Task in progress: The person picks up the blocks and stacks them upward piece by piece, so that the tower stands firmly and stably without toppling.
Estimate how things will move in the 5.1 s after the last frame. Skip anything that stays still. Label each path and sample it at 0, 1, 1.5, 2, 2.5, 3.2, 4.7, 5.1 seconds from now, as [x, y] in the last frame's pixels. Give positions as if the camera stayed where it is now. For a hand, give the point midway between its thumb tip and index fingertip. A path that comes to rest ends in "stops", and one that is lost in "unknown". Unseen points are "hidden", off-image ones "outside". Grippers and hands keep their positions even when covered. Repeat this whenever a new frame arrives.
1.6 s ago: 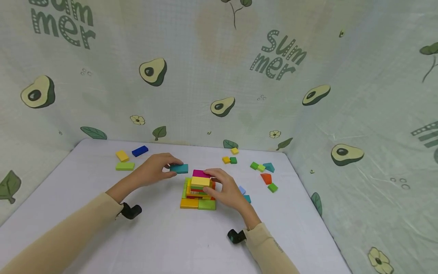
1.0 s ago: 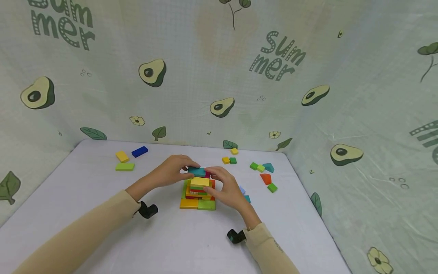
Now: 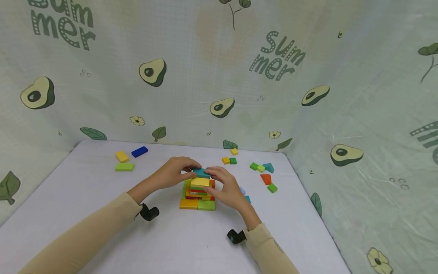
lime green rectangular block: [125, 167] [125, 166] [125, 166] [134, 173] [159, 171] [195, 178] [200, 179] [200, 179]
left hand: [199, 174] [143, 162] [125, 169] [133, 175] [158, 175] [194, 181] [197, 177] [197, 176]

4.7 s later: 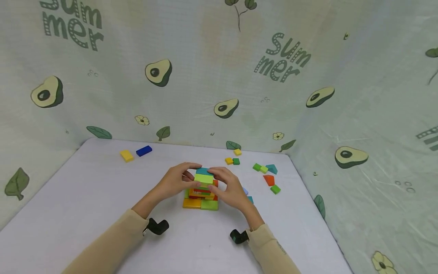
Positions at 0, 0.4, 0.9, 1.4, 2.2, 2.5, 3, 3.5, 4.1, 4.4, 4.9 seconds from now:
light blue square block: [245, 191] [245, 191] [245, 191] [244, 191] [242, 191] [236, 179] [208, 168] [207, 170] [201, 170] stops
right hand: [207, 181] [207, 180] [207, 180] [223, 176] [241, 194] [236, 181] [208, 170] [209, 173] [203, 172] [203, 172] [212, 171]

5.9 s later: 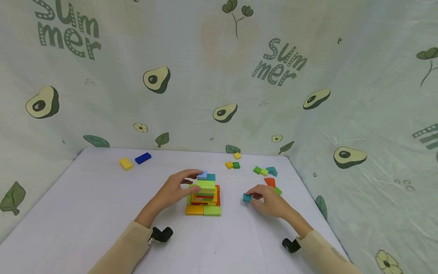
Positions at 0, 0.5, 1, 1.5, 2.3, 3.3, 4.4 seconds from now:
teal square block: [247, 198] [219, 174] [211, 175] stops
dark green square block: [237, 165] [237, 165] [237, 165] [237, 165] [236, 166] [234, 173] [210, 182]
right hand: [249, 201] [221, 178] [212, 178] [231, 169] [237, 170] [235, 175] [212, 187]

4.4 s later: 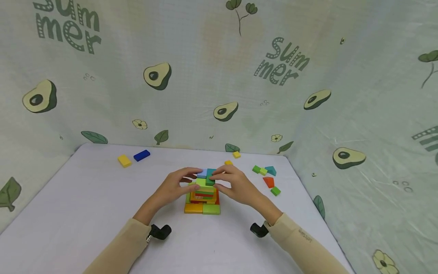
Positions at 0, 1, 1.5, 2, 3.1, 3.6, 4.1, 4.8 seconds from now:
dark green square block: [211, 181] [205, 182] [202, 181] stops
golden yellow square block: [229, 163] [229, 163] [229, 163] [229, 163] [229, 163] [229, 163] [229, 167] [227, 172]
right hand: [212, 186] [207, 187] [204, 186] [207, 181] [208, 183] [231, 163] [230, 170] [227, 175]

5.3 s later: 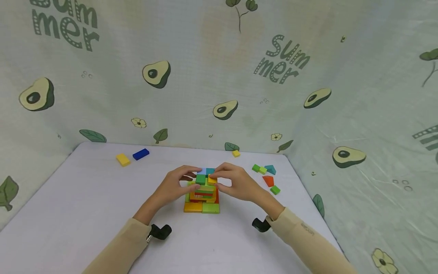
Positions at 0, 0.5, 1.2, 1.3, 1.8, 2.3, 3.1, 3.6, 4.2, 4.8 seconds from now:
light yellow square block: [236, 153] [236, 153] [236, 153] [236, 153] [234, 155] [234, 163] [231, 168] [214, 166] [209, 169] [203, 169]
right hand: [213, 184] [211, 184] [235, 161] [236, 160] [235, 160] [235, 165] [233, 169] [215, 168] [209, 173] [205, 173]

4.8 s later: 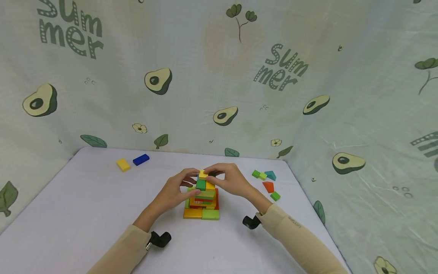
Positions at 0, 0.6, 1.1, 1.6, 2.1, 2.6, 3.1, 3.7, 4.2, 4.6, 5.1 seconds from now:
bright green square block: [256, 174] [256, 174] [256, 174] [255, 175] [235, 170] [213, 176] stops
lime green square block: [263, 176] [263, 176] [263, 176] [263, 176] [263, 176] [263, 176] [263, 176] [263, 175] [263, 175] [261, 176] [243, 174]
right hand: [205, 178] [208, 176] [255, 173] [257, 176] [235, 172] [213, 180] [212, 179] [233, 173] [262, 176] [263, 179] [245, 176]

